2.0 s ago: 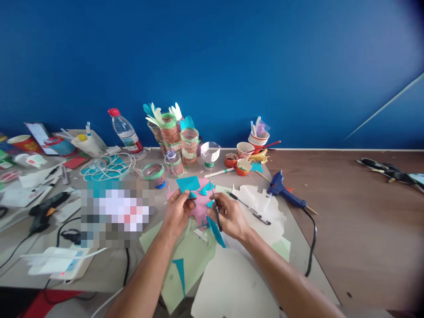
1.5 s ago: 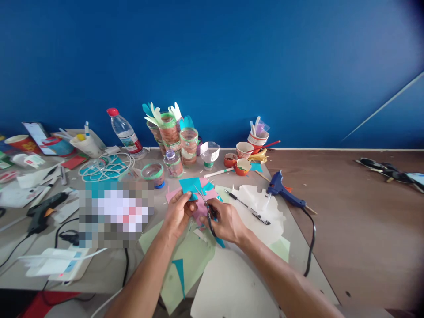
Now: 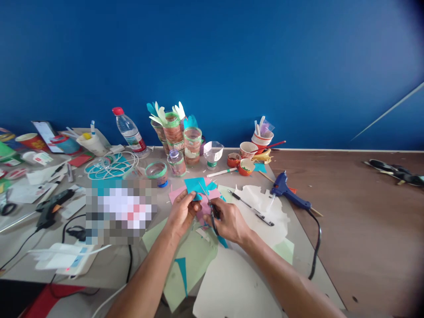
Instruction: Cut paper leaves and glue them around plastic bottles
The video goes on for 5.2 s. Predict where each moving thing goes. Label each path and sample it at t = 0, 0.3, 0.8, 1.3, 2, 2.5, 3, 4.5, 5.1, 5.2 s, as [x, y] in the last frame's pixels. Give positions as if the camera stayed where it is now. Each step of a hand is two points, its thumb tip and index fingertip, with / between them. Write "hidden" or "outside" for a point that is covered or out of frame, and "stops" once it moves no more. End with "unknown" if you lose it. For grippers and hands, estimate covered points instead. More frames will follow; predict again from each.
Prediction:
left hand: [197, 192]/[195, 196] [197, 192]/[195, 195] [197, 192]/[196, 195] [198, 193]/[198, 196] [195, 189]/[193, 194] [190, 187]/[189, 193] [187, 187]/[186, 193] [192, 189]/[190, 194] [195, 189]/[192, 195] [196, 190]/[192, 198]
right hand: [207, 215]/[208, 209] [207, 216]/[208, 209] [206, 215]/[208, 208] [208, 213]/[209, 208] [206, 214]/[208, 209] [206, 217]/[207, 213] [205, 221]/[208, 220] [207, 219]/[207, 214] stops

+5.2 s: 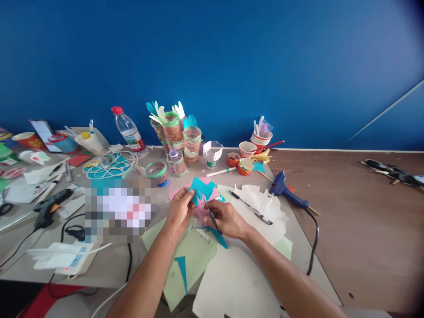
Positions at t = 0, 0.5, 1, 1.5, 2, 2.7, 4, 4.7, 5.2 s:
teal paper leaf cutout: [201, 188] [206, 193] [205, 193] [206, 192] [206, 190] [204, 190] [194, 191] [187, 194] [189, 189]
left hand: [195, 189]/[192, 197] [203, 194]/[200, 201] [195, 190]/[198, 201] [200, 194]/[198, 200] [205, 199]/[203, 203] [206, 197]/[206, 201] [187, 186]/[185, 193] [183, 184]/[180, 190] [184, 184]/[184, 189]
right hand: [205, 220]/[206, 213] [206, 217]/[209, 213] [204, 216]/[209, 213] [204, 217]/[212, 214] [203, 216]/[208, 214] [203, 214]/[207, 218] [202, 217]/[206, 214] [205, 223]/[208, 222] [205, 218]/[207, 217]

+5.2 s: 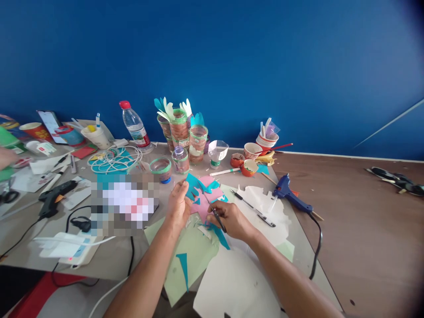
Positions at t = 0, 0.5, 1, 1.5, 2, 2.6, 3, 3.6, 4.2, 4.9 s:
left hand: [189, 181]/[189, 186] [191, 184]/[193, 190] [193, 184]/[191, 191] [193, 184]/[191, 191] [194, 185]/[192, 190] [194, 184]/[191, 189] [198, 186]/[195, 192] [200, 188]/[197, 194] stops

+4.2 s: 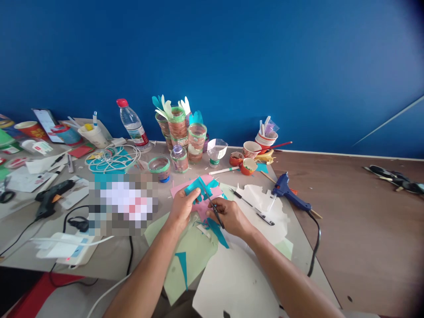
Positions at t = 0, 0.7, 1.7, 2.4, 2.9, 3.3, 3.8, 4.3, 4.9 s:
teal paper leaf cutout: [195, 188] [194, 189] [191, 186] [194, 183] [196, 185] [196, 184] [200, 188] [209, 193] [206, 188]
black-handled scissors: [214, 208] [215, 208] [224, 202] [221, 200] [220, 202] [221, 197] [223, 196] [217, 196] [207, 201]
left hand: [200, 189]/[199, 196] [201, 188]/[199, 194] [196, 187]/[191, 186] [197, 187]/[192, 190] [202, 190]/[196, 191] [200, 188]/[196, 189] [202, 190]/[201, 185] [211, 198]/[210, 195] [205, 190]/[202, 193]
right hand: [208, 213]/[210, 211] [209, 212]/[212, 213] [227, 205]/[224, 186] [226, 207]/[219, 186] [224, 211]/[215, 190] [224, 208]/[213, 193] [223, 199]/[221, 179] [216, 200]/[222, 180] [215, 199]/[212, 195]

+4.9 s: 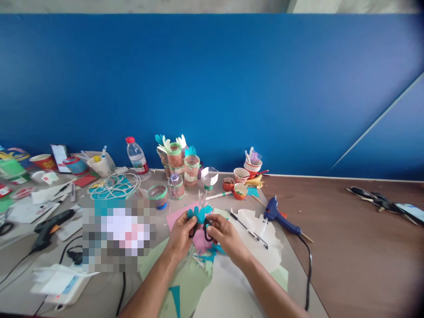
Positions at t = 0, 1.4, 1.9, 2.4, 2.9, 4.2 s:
teal paper leaf cutout: [199, 214] [216, 211] [219, 210] [225, 220] [218, 219] [219, 210]
black-handled scissors: [201, 226] [214, 226] stops
cut bottle top with green rim and blue cap: [158, 196] [158, 196] [158, 196] [199, 207] [208, 210] [212, 224]
left hand: [199, 216]/[196, 218] [186, 209]/[183, 207] [157, 203]/[154, 192] [190, 204]/[188, 202] [205, 209]/[204, 193] [212, 216]/[210, 203]
right hand: [208, 224]/[205, 221] [220, 215]/[225, 225] [222, 213]/[229, 223] [226, 225]/[222, 225] [219, 224]/[215, 226] [224, 214]/[224, 217]

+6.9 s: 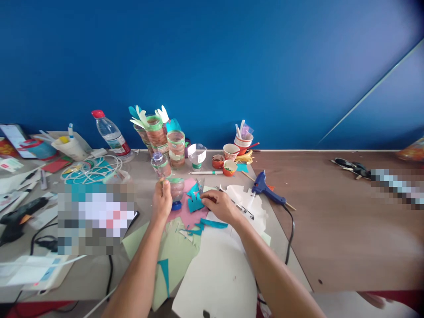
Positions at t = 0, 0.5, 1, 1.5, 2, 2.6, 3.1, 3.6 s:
teal paper leaf cutout: [194, 199] [176, 206] stops
black pen: [240, 208] [240, 208] [240, 208] [240, 208] [240, 208] [227, 197] [221, 191] [200, 173]
small white strip of tape: hidden hidden hidden [183, 194] [196, 196] [205, 212] [203, 210] hidden
left hand: [165, 181]/[166, 179] [173, 183]/[171, 178] [172, 183]/[170, 178] [170, 183]/[171, 180] [195, 199]/[197, 192] [203, 212]/[208, 212] [200, 211]/[205, 211] [198, 211]/[200, 213]
right hand: [205, 200]/[199, 201] [193, 220]/[184, 220] [185, 233]/[177, 230] [186, 214]/[187, 215] [200, 189]/[204, 193] [231, 201]/[230, 195] [220, 193]/[218, 187] [211, 175]/[208, 175]

